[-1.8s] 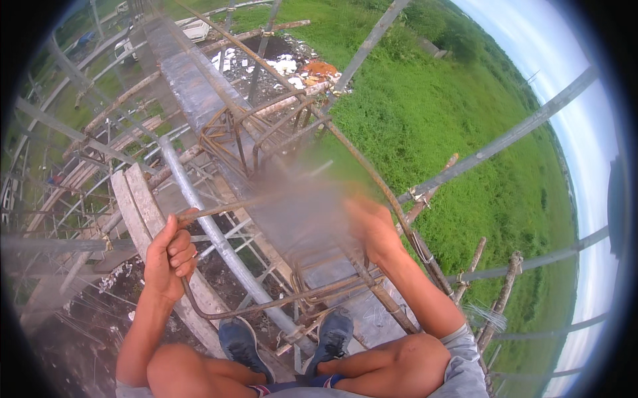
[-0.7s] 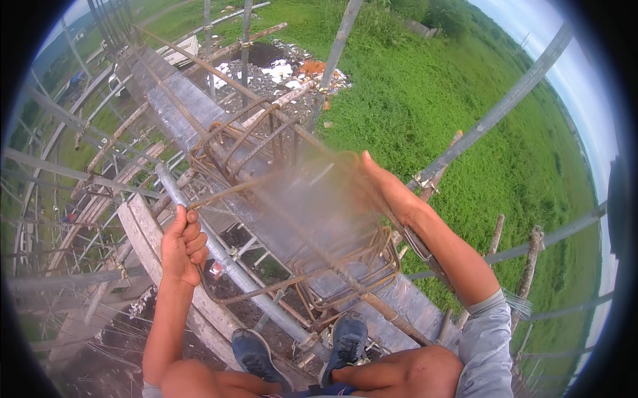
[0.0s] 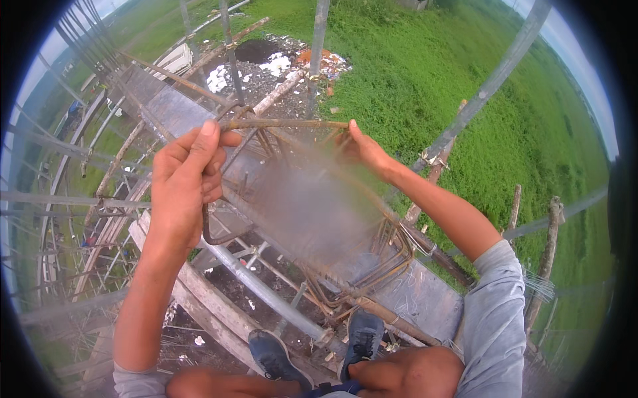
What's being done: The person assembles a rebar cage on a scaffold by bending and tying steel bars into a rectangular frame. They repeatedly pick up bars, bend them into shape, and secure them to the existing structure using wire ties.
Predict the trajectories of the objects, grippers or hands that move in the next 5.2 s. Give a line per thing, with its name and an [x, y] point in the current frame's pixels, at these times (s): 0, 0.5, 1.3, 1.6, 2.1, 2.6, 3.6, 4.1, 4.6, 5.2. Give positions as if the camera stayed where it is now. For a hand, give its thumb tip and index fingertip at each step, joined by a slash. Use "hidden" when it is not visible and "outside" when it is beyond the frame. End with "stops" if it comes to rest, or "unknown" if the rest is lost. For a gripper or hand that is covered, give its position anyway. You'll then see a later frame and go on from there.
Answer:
rectangular rebar stirrup: hidden hidden hidden hidden [361, 259] [367, 259] [416, 255] [346, 260] [222, 306] [235, 316]
left hand: [213, 126]/[232, 148] [293, 124]/[279, 116] [315, 272]/[301, 276] [317, 274]/[308, 280] [326, 243]/[336, 249] [338, 254]/[335, 267] [358, 239]/[353, 232] [288, 269]/[297, 271] outside [230, 397]/[226, 389]
right hand: [353, 117]/[336, 146] [389, 220]/[391, 213] [395, 217]/[403, 217] [402, 221]/[407, 222] [413, 226]/[406, 220] [413, 224]/[410, 222] [456, 217]/[452, 217] [382, 213]/[372, 209] [369, 134]/[355, 131] [288, 265]/[286, 238]

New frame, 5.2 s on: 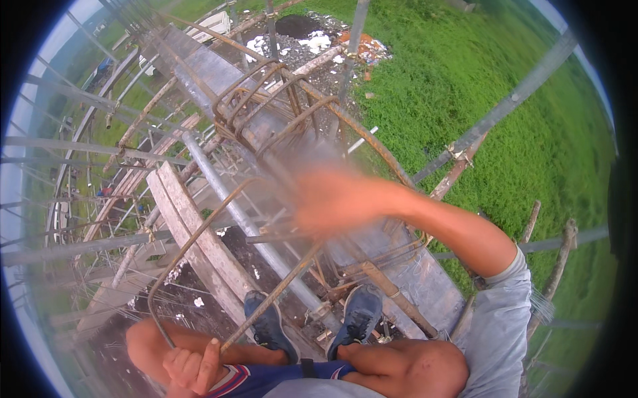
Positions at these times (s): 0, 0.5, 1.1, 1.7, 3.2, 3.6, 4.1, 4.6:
rectangular rebar stirrup: [297, 137] [297, 137] [297, 137] [297, 137] [297, 137] [297, 137] [265, 104] hidden
rectangular rebar stirrup: [234, 264] [229, 253] [291, 245] [323, 197] [339, 178] [304, 141] [266, 107] hidden
left hand: [212, 350]/[210, 339] [225, 351]/[227, 338] [319, 335]/[320, 305] [316, 317]/[331, 289] [356, 126]/[344, 121] [311, 163]/[314, 111] [248, 99]/[246, 57] [242, 190]/[236, 196]
right hand: [298, 219]/[301, 194] [314, 209]/[312, 195] [373, 140]/[369, 111] [346, 134]/[342, 143] [395, 156]/[381, 165] [336, 105]/[338, 117] [264, 63]/[281, 74] [390, 169]/[391, 156]

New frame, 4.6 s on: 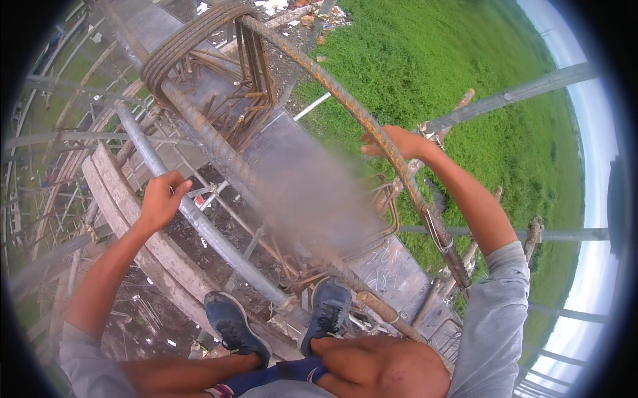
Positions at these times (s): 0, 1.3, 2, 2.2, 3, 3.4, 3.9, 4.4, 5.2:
rectangular rebar stirrup: hidden [348, 226] [355, 230] [351, 232] [202, 343] [146, 305] [149, 309] [164, 283] [165, 263]
left hand: [186, 179]/[179, 186] [295, 208]/[295, 210] [340, 221]/[336, 218] [311, 224]/[314, 232] [116, 362]/[139, 353] [36, 270]/[60, 282] [51, 273]/[77, 289] [81, 216]/[98, 233] [71, 199]/[86, 218]
right hand: [366, 152]/[365, 135] [395, 195]/[393, 199] [408, 208]/[405, 203] [408, 190]/[394, 181] [236, 231]/[208, 186] [203, 257]/[184, 179] [253, 280]/[221, 273] [276, 285]/[225, 265] [287, 250]/[253, 235]

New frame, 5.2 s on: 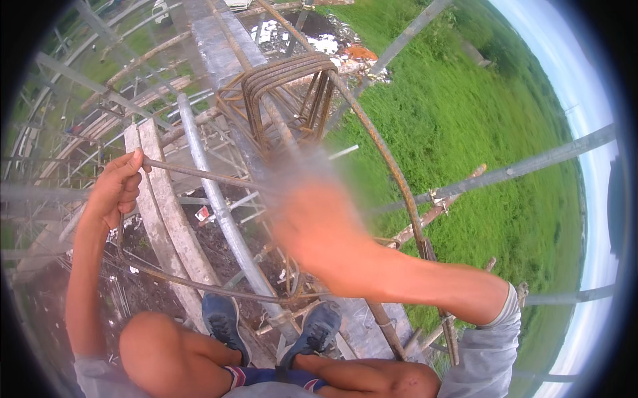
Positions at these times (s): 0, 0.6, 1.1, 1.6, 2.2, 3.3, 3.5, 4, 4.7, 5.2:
rectangular rebar stirrup: [214, 231] [237, 230] [257, 246] [320, 181] [271, 191] [349, 173] [369, 173] [341, 164] [322, 134] [315, 141]
left hand: [139, 146]/[143, 170] [161, 145]/[166, 170] [126, 218]/[150, 202] [224, 132]/[240, 132] [171, 134]/[179, 122] [266, 122]/[268, 135] [350, 120]/[350, 113] [375, 135]/[369, 129] [345, 106]/[348, 99] [254, 277]/[270, 254]
right hand: [317, 249]/[298, 229] [356, 252]/[340, 199] [403, 189]/[375, 182] [425, 171]/[388, 172] [396, 195]/[400, 151] [442, 130]/[421, 143] [442, 141]/[418, 147] [369, 225]/[364, 210] [379, 245]/[382, 240] [370, 236]/[382, 240]

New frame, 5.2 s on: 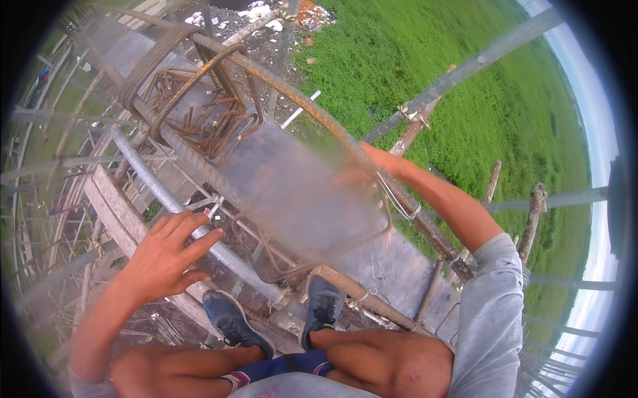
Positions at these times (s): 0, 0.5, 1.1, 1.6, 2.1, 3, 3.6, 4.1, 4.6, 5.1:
rectangular rebar stirrup: [309, 219] [249, 258] [168, 275] [160, 261] [160, 261] [186, 270] [195, 242] [210, 239] [235, 204] [224, 209]
left hand: [209, 280]/[212, 251] [184, 239]/[189, 231] [99, 325]/[108, 316] [92, 286]/[113, 273] [93, 303]/[111, 322] [129, 303]/[145, 319] [143, 289]/[156, 306] [136, 295]/[154, 287] [152, 263]/[174, 254] [145, 268]/[164, 252]
right hand: [334, 183]/[354, 181] [273, 192]/[285, 190] [204, 187]/[183, 139] [179, 276]/[156, 273] [227, 245]/[230, 225] [227, 267]/[221, 238] [244, 228]/[215, 197] [340, 91]/[307, 112] [348, 82]/[305, 113] [302, 184]/[286, 153]

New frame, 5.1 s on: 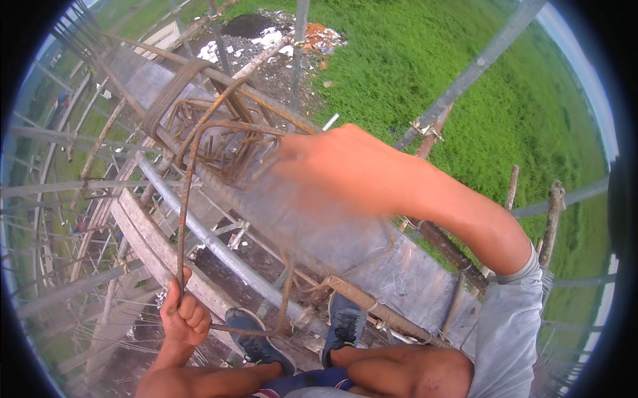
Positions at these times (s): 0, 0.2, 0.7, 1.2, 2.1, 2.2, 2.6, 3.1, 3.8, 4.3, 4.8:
rectangular rebar stirrup: [244, 229] [245, 228] [264, 220] [296, 125] [244, 150] stops
rectangular rebar stirrup: [339, 247] [339, 247] [339, 247] [339, 247] [345, 225] [362, 198] [399, 44] [135, 266] [137, 317] [166, 317] [178, 316]
left hand: [169, 282]/[187, 267] [175, 286]/[193, 271] [184, 277]/[205, 266] [226, 115]/[233, 115] [209, 241]/[187, 204] [178, 267]/[157, 233] [120, 239]/[39, 103] [34, 275]/[53, 270] [67, 329]/[92, 317] [72, 328]/[95, 325] [84, 294]/[99, 291]
right hand: [312, 202]/[295, 174] [313, 201]/[292, 174] [332, 156]/[320, 107] [377, 83]/[352, 110] [361, 172]/[359, 173] [385, 130]/[381, 133] unknown

